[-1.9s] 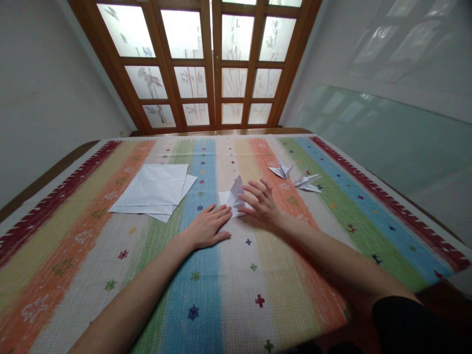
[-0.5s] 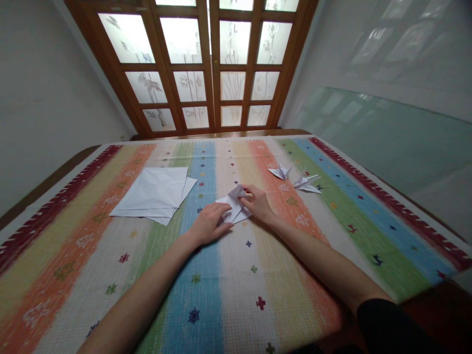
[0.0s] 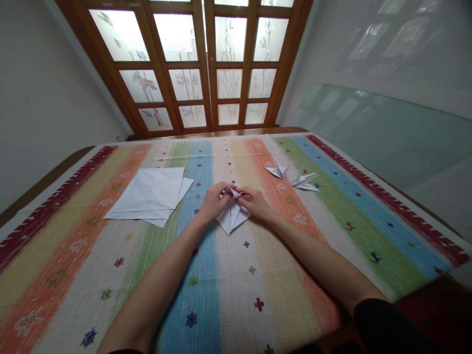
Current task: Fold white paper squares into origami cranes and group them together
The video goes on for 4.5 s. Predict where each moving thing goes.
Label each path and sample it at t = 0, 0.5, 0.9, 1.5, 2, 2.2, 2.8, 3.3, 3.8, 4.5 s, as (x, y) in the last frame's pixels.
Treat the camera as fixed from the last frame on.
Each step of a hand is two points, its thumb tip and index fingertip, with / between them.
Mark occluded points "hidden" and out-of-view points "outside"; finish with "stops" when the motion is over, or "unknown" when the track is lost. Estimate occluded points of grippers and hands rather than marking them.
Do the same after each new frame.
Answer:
folded white origami paper: (232, 211) (235, 216) (238, 224) (238, 223) (239, 224) (239, 223) (235, 205) (237, 212) stops
left hand: (228, 193)/(235, 188) (229, 192)/(233, 190) (231, 219)/(238, 213) (232, 241)/(236, 216) (236, 228)/(235, 217) (237, 227)/(234, 208) (224, 205)/(232, 207) (230, 222)/(232, 207) (234, 227)/(232, 203) (239, 234)/(232, 203)
right hand: (235, 199)/(229, 193) (234, 197)/(231, 198) (241, 211)/(236, 212) (247, 245)/(234, 243) (246, 224)/(244, 217) (244, 221)/(240, 200) (244, 214)/(237, 213) (241, 232)/(236, 230) (260, 223)/(252, 208) (252, 208)/(247, 200)

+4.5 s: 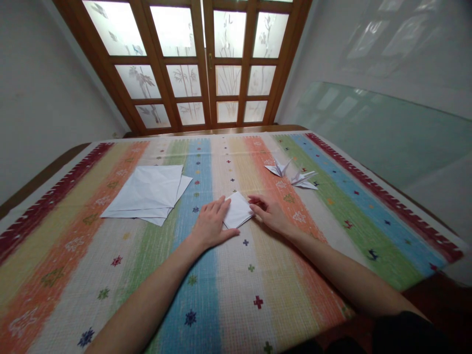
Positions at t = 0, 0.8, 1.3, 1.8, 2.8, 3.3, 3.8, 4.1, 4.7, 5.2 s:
left hand: (238, 233)/(232, 202) (233, 232)/(224, 193) (232, 215)/(223, 192) (235, 222)/(240, 207) (234, 212)/(244, 199) (227, 201)/(226, 183) (229, 199)/(234, 200) (234, 200)/(233, 185) (228, 222)/(232, 222) (229, 223)/(234, 221)
right hand: (251, 206)/(247, 199) (236, 225)/(230, 221) (241, 224)/(231, 217) unknown

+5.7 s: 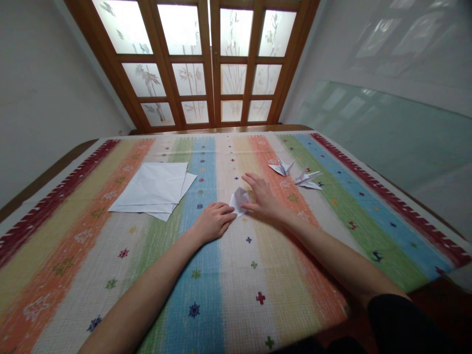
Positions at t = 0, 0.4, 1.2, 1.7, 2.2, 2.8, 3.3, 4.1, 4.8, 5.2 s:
folded white origami paper: (239, 202) (238, 201) (238, 200) (238, 213) (237, 219) (238, 218) (239, 222) (238, 218) (237, 215) (231, 209)
left hand: (232, 221)/(237, 219) (238, 226)/(241, 210) (243, 198)/(244, 198) (242, 194)/(236, 188) (225, 217)/(235, 214) (230, 221)/(234, 216) (233, 222)/(241, 206) (234, 233)/(231, 195) (229, 209)/(227, 200) (222, 200)/(220, 200)
right hand: (241, 203)/(242, 178) (242, 197)/(238, 184) (243, 203)/(237, 186) (243, 204)/(233, 192) (242, 218)/(235, 218) (251, 263)/(236, 250) (241, 227)/(238, 207) (251, 232)/(248, 211) (238, 210)/(240, 205) (238, 212)/(242, 214)

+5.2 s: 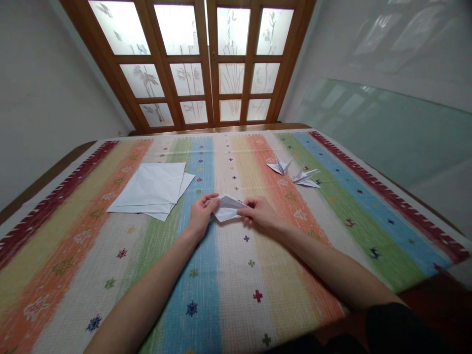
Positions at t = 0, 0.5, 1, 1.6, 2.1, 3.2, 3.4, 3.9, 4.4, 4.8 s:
folded white origami paper: (229, 208) (230, 204) (232, 216) (229, 221) (230, 219) (230, 220) (230, 218) (232, 214) stops
left hand: (219, 199)/(218, 199) (221, 204)/(219, 208) (224, 207)/(221, 191) (219, 221)/(225, 220) (222, 211)/(220, 216) (221, 213)/(226, 206) (221, 213)/(222, 204) (223, 207)/(221, 205) (225, 208)/(226, 208) (221, 211)/(226, 212)
right hand: (236, 211)/(240, 213) (242, 199)/(242, 198) (245, 208)/(237, 201) (236, 220)/(233, 222) (238, 211)/(244, 217) (238, 213)/(240, 211) (238, 214)/(240, 215) (239, 209)/(243, 208) (240, 209)/(239, 206) (246, 209)/(239, 212)

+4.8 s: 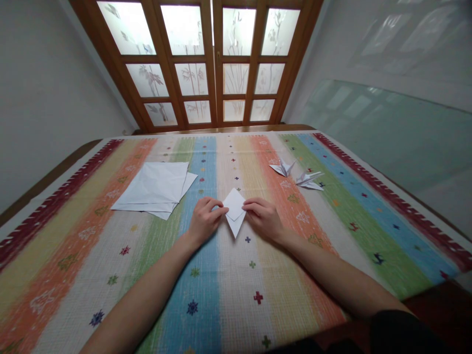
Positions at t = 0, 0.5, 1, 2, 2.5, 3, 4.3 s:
left hand: (223, 211)/(228, 213) (224, 210)/(225, 203) (223, 206)/(223, 207) (222, 215)/(221, 218) (237, 227)/(231, 209) (242, 234)/(231, 212) (207, 185)/(222, 191)
right hand: (247, 210)/(241, 212) (240, 207)/(240, 200) (241, 205)/(241, 204) (244, 212)/(244, 214) (245, 219)/(238, 213) (247, 209)/(242, 206) (240, 205)/(238, 196)

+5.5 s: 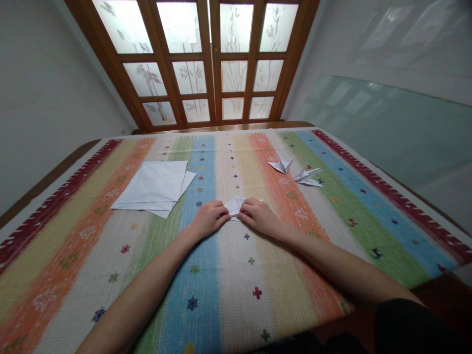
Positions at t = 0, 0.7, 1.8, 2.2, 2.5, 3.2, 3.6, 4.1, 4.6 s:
folded white origami paper: (235, 207) (235, 208) (235, 207) (235, 212) (234, 212) (228, 219) (227, 222) (238, 199) (232, 202)
left hand: (230, 217)/(228, 219) (229, 212)/(222, 217) (227, 216)/(231, 217) (222, 212)/(227, 215) (223, 212)/(227, 214) (217, 201)/(218, 208) (190, 190)/(198, 193) (189, 192)/(194, 193) (230, 216)/(230, 205)
right hand: (237, 215)/(241, 217) (243, 209)/(247, 212) (243, 224)/(241, 226) (246, 208)/(238, 208) (242, 213)/(235, 215) (237, 226)/(233, 209) (235, 222)/(216, 216) (242, 191)/(243, 188) (241, 201)/(239, 195)

